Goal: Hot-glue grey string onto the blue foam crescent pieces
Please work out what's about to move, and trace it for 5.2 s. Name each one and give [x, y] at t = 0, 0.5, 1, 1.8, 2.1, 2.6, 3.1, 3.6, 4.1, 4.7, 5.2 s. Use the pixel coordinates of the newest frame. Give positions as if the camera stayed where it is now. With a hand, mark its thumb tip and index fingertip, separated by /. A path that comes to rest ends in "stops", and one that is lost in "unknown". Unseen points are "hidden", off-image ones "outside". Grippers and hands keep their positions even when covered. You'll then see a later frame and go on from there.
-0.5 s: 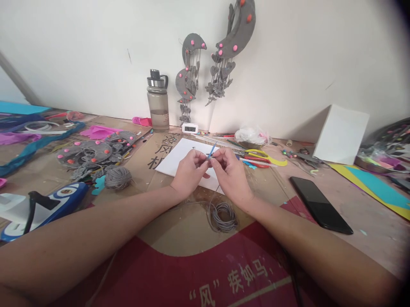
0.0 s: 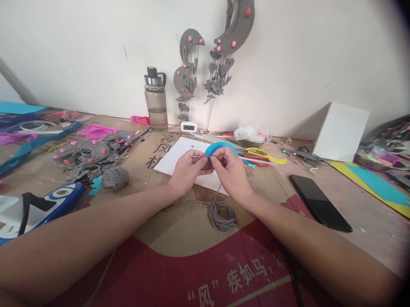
left hand: [210, 158]/[204, 158] [209, 158]/[204, 159] [210, 158]/[204, 158] [208, 157]/[205, 159] [207, 157]/[203, 158] [205, 154]/[201, 156] [204, 152]/[200, 156] [205, 153]/[202, 157] [205, 155]/[207, 158] stops

